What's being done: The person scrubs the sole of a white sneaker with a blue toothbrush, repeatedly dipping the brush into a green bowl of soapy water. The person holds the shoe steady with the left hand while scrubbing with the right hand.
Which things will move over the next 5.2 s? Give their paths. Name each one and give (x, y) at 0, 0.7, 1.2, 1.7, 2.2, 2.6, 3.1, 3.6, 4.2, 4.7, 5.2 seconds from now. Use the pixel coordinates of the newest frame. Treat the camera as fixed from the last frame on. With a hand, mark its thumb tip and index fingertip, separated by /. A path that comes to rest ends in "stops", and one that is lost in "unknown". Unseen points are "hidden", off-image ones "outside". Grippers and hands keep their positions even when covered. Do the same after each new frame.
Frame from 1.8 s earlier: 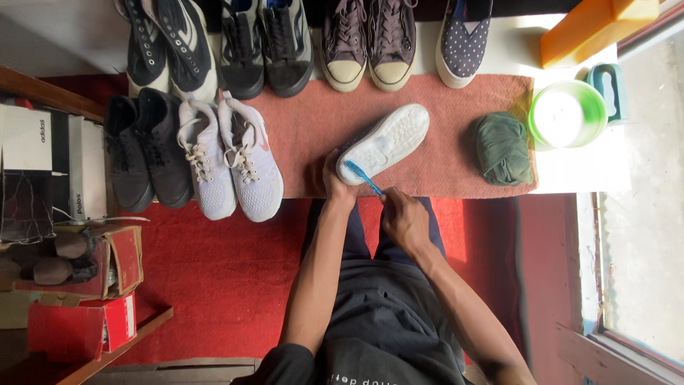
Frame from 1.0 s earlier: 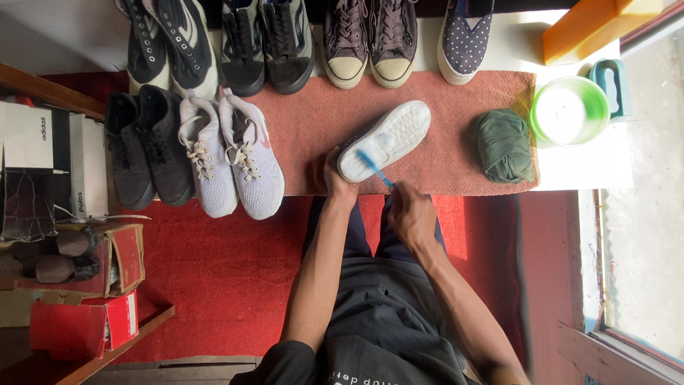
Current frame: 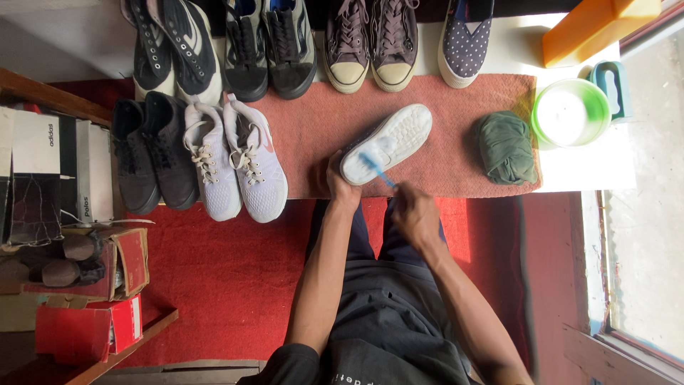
blue toothbrush: (381, 173) (376, 174) (384, 166) (380, 174) (371, 181) (381, 171) (370, 179) (374, 180) (381, 169) (393, 165) (381, 176)
right hand: (397, 193)/(397, 194) (391, 193)/(392, 198) (401, 184)/(400, 189) (398, 193)/(397, 196) (389, 201)/(389, 201) (398, 191)/(397, 192) (389, 207)/(388, 198) (396, 197)/(392, 199) (406, 190)/(402, 192) (409, 183)/(407, 185) (397, 192)/(398, 195)

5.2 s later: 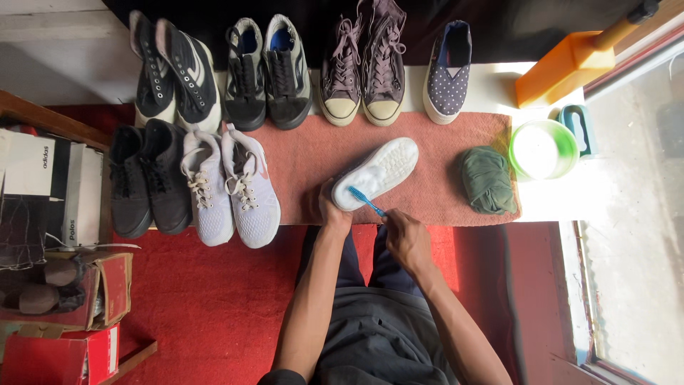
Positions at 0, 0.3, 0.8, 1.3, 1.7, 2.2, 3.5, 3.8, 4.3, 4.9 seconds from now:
blue toothbrush: (370, 204) (371, 204) (379, 196) (391, 179) (382, 186) (405, 161) (387, 178) (383, 179) (392, 174) (390, 176)
right hand: (385, 219)/(386, 222) (387, 220)/(388, 223) (395, 214)/(393, 218) (404, 197)/(402, 202) (397, 204)/(397, 210) (419, 180)/(419, 187) (406, 197)/(405, 203) (401, 196)/(402, 202) (408, 193)/(410, 200) (407, 192)/(406, 200)

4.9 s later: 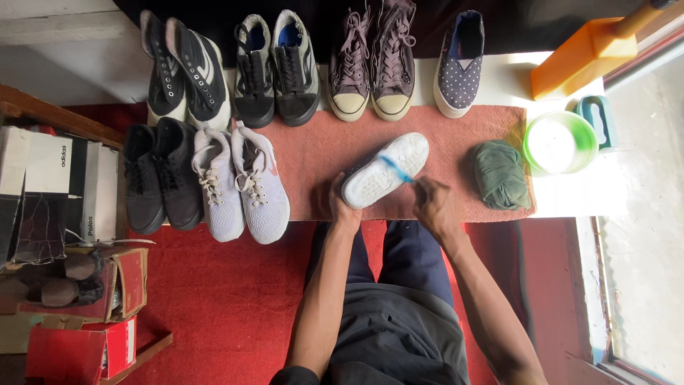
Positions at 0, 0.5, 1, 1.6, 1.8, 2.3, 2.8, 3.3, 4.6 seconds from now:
blue toothbrush: (400, 172) (411, 158) (402, 168) (401, 169) (388, 178) (405, 163) (403, 168) (389, 181) (396, 184)
right hand: (417, 188)/(416, 197) (425, 175)/(430, 186) (418, 189)/(420, 192) (414, 187)/(416, 191) (401, 197)/(407, 197) (421, 182)/(423, 188) (416, 187)/(421, 191) (407, 196)/(410, 201) (410, 197)/(409, 207)

